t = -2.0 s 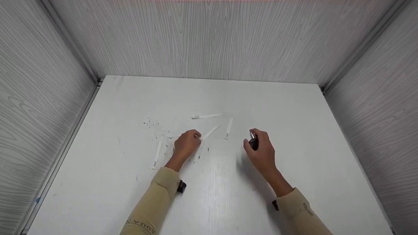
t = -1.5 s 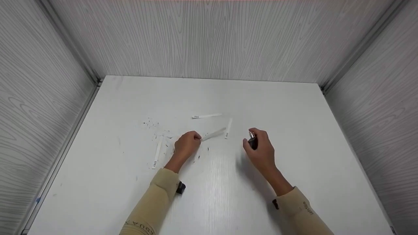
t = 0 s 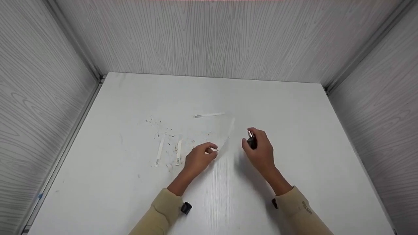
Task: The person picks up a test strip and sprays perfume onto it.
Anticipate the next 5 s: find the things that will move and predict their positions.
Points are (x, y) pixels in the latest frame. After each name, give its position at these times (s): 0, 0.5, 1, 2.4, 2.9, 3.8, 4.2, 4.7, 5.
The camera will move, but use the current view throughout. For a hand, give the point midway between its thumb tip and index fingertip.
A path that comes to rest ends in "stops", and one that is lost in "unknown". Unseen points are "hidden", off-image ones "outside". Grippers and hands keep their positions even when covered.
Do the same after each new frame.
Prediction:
white paper test strip: (224, 143) (235, 144) (237, 144) (230, 143) (219, 143) (207, 145) (200, 144) (198, 148) (199, 149)
left hand: (214, 147) (222, 151) (223, 152) (219, 153) (211, 151) (198, 152) (194, 153) stops

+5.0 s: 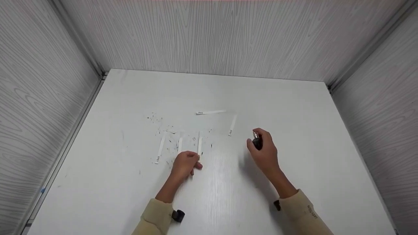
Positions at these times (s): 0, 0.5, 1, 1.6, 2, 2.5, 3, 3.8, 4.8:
white paper test strip: (210, 112) (210, 112) (210, 112) (210, 112) (212, 112) (213, 113) (212, 108) (208, 111) (229, 139)
left hand: (196, 153) (195, 146) (196, 124) (195, 110) (196, 107) (197, 109) (199, 109) (202, 117) (217, 149)

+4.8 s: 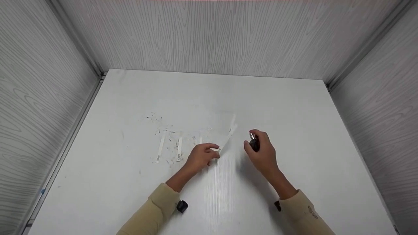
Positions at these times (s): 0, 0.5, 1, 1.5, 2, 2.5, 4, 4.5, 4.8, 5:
white paper test strip: (228, 138) (231, 141) (237, 147) (238, 149) (236, 148) (235, 148) (218, 141) (216, 145) stops
left hand: (216, 148) (218, 152) (223, 157) (225, 158) (224, 157) (223, 158) (211, 153) (211, 154) stops

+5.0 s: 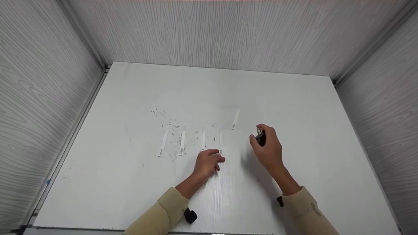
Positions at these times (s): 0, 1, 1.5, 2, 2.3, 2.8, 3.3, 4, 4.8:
white paper test strip: (221, 143) (227, 153) stops
white paper test strip: (236, 119) (236, 119) (236, 119) (237, 118) (237, 118) (237, 117) (241, 117) (248, 121) (248, 122)
left hand: (216, 150) (228, 132) (231, 123) stops

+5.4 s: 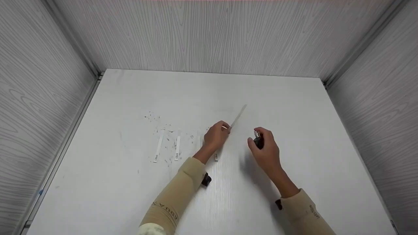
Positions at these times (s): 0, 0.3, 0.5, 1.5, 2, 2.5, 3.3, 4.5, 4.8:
white paper test strip: (238, 117) (238, 118) (239, 117) (238, 131) (242, 137) (244, 138) (240, 140) (237, 136) (237, 138)
dark perfume spray bottle: (258, 140) (257, 140) (257, 140) (257, 135) (256, 132) (257, 131) (258, 132) (266, 132) (267, 131)
left hand: (227, 125) (228, 127) (229, 129) (231, 144) (232, 148) stops
right hand: (249, 131) (248, 131) (248, 131) (248, 126) (249, 123) (251, 123) (251, 123) (258, 122) (259, 121)

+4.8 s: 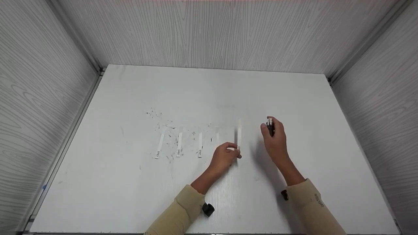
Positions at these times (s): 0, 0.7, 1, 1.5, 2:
dark perfume spray bottle: (270, 128) (269, 130) (274, 130) (278, 127) (279, 127)
right hand: (262, 118) (263, 119) (267, 118) (272, 118) (276, 115)

